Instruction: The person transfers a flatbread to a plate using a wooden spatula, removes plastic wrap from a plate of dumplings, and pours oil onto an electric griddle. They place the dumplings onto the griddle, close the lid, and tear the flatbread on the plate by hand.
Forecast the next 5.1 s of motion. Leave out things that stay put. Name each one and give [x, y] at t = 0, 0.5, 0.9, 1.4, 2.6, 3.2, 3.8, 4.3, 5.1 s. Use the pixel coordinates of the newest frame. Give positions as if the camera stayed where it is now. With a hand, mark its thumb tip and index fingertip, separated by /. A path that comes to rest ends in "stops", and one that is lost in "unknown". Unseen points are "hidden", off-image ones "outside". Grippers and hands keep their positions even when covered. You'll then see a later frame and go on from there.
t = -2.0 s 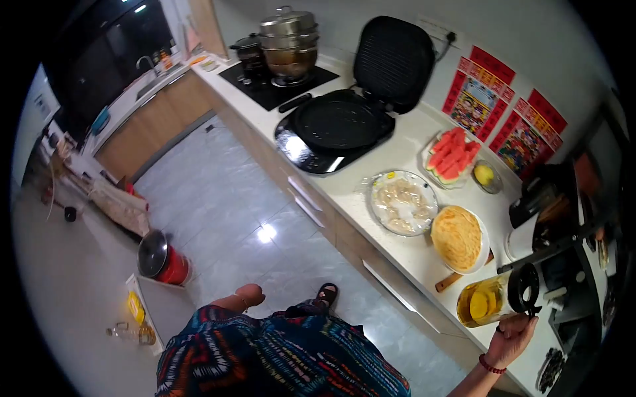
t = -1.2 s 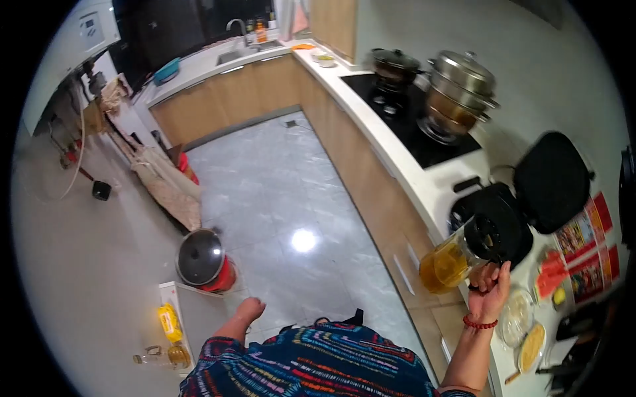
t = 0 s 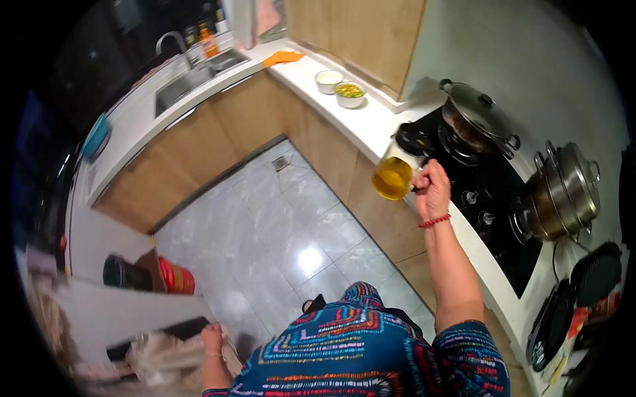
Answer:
glass oil dispenser with black lid: [400, 163] [377, 114] [373, 103] [388, 108] hidden hidden hidden hidden hidden
nested blue and teal plastic colanders: [95, 137] [95, 137] [95, 137] [95, 137] [95, 137] [95, 137] [95, 137] [95, 131] [83, 129]
left hand: [220, 329]/[219, 332] [234, 244]/[233, 250] [218, 237]/[218, 244] [170, 199]/[170, 205] [171, 100]/[172, 103] [176, 104]/[178, 107] [93, 126]/[98, 140] [89, 140]/[93, 142] [80, 143]/[83, 142]
right hand: [434, 160]/[430, 174] [396, 105]/[395, 110] [394, 95]/[391, 103] [405, 106]/[411, 118] [215, 48]/[219, 45] [209, 55]/[211, 53] [189, 61]/[192, 61] [123, 114]/[123, 113] [114, 128]/[115, 128]

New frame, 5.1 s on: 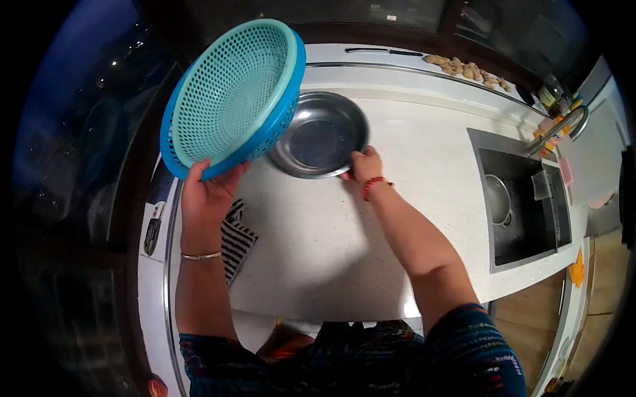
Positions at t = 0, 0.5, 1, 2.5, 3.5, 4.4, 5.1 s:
nested blue and teal plastic colanders: [235, 98] [277, 117] stops
shallow stainless steel basin: [318, 135] [407, 132] [413, 136] stops
left hand: [207, 158]/[219, 147] [260, 161]/[271, 158] [310, 213]/[319, 217] unknown
right hand: [352, 152]/[352, 150] [440, 167]/[438, 169] [531, 317]/[530, 312] unknown

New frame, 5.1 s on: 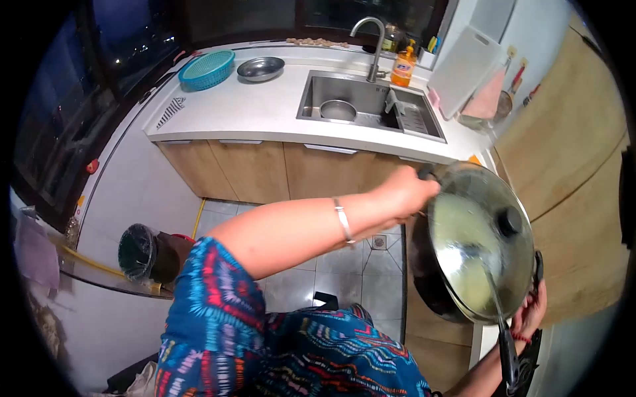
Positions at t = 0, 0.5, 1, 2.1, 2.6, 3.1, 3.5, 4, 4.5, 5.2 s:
two-handled soup pot with glass lid and ladle: [475, 244] [328, 94] [270, 55] [261, 59] [260, 60] hidden hidden hidden hidden hidden
left hand: [439, 187]/[427, 197] [270, 76]/[265, 84] [234, 46]/[231, 50] [232, 52]/[230, 57] [230, 51]/[231, 56] [267, 70]/[266, 70] [390, 183]/[391, 180] [441, 314]/[442, 314] [374, 382]/[375, 383] outside
right hand: [542, 284]/[537, 284] [407, 89]/[405, 92] [322, 42]/[321, 44] [298, 47]/[298, 48] [308, 58]/[306, 61] [379, 181]/[376, 188] [337, 371]/[336, 365] [243, 379]/[246, 381] outside [200, 394]/[200, 394]

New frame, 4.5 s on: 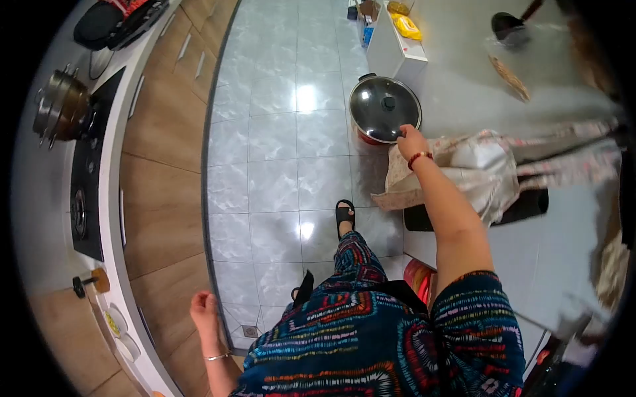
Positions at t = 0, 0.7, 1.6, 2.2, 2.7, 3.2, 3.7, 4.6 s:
long-handled wok with glass lid: [385, 109] [385, 109] [384, 106] [381, 100] [371, 90] [252, 102] [79, 226] [46, 224]
left hand: [211, 296]/[210, 294] [299, 227]/[293, 225] [332, 225]/[326, 225] [382, 144]/[380, 151] [388, 150]/[385, 154] [346, 161]/[347, 160] [129, 233]/[141, 238] [61, 216]/[64, 216]
right hand: [402, 139]/[403, 133] [417, 161]/[417, 159] [404, 160]/[407, 159] [373, 153]/[374, 154] [375, 159]/[378, 162] [340, 182]/[341, 182] [138, 258]/[141, 261] [62, 228]/[63, 230]

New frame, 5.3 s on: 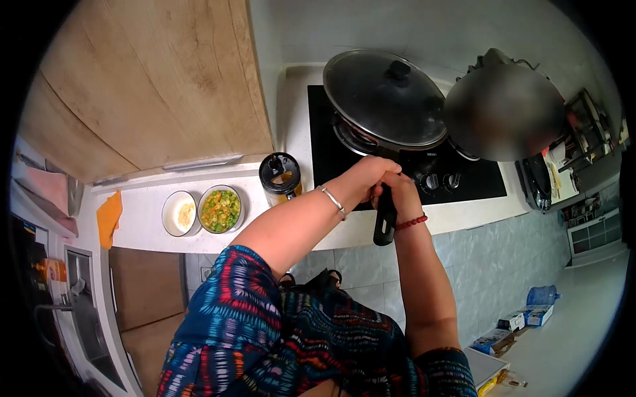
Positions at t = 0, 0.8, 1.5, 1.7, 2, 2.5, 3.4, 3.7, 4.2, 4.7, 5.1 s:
glass oil dispenser with black lid: [281, 182] [281, 182] [292, 204] [306, 244] [356, 283] [452, 270] [494, 235] [500, 240] [521, 236] [530, 196] [520, 162]
long-handled wok with glass lid: [386, 100] [372, 100] [381, 100] [381, 100] [392, 100] [401, 103] [389, 101] [408, 105] stops
left hand: [398, 165]/[395, 177] [376, 220]/[374, 217] [373, 217]/[357, 173] [366, 182]/[360, 163] [382, 180]/[380, 189] [354, 188]/[346, 168] [299, 156]/[301, 120] [345, 142]/[352, 102] [469, 220]/[478, 204] [494, 228]/[499, 217] [499, 205]/[500, 197]
right hand: [381, 173]/[379, 179] [346, 216]/[347, 208] [317, 229]/[316, 226] [327, 264]/[331, 271] [374, 301]/[375, 309] [470, 292]/[464, 299] [508, 251]/[504, 259] [514, 256]/[509, 266] [530, 248]/[528, 255] [537, 204]/[534, 206] [528, 169]/[525, 170]

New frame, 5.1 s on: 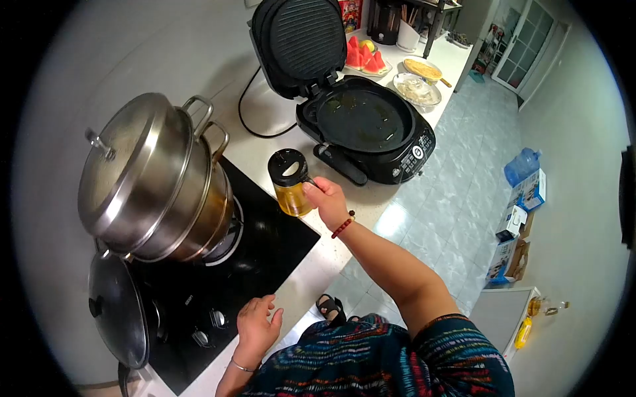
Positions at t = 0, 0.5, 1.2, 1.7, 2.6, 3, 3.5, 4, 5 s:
glass oil dispenser with black lid: [291, 183] [270, 160] [278, 160] [300, 176] [330, 202] stops
left hand: [279, 313]/[273, 300] [313, 280]/[308, 267] [298, 177]/[274, 177] [305, 185]/[313, 190] [401, 224]/[402, 228] [447, 156]/[446, 156] [424, 107]/[424, 111] [426, 70]/[426, 72] [414, 107]/[409, 107]
right hand: [305, 187]/[302, 192] [281, 187]/[288, 173] [485, 189]/[480, 186] [474, 159]/[469, 158] [493, 132]/[488, 132] [482, 108]/[477, 107] [461, 93]/[456, 92] [433, 76]/[428, 74] [433, 70]/[436, 71]

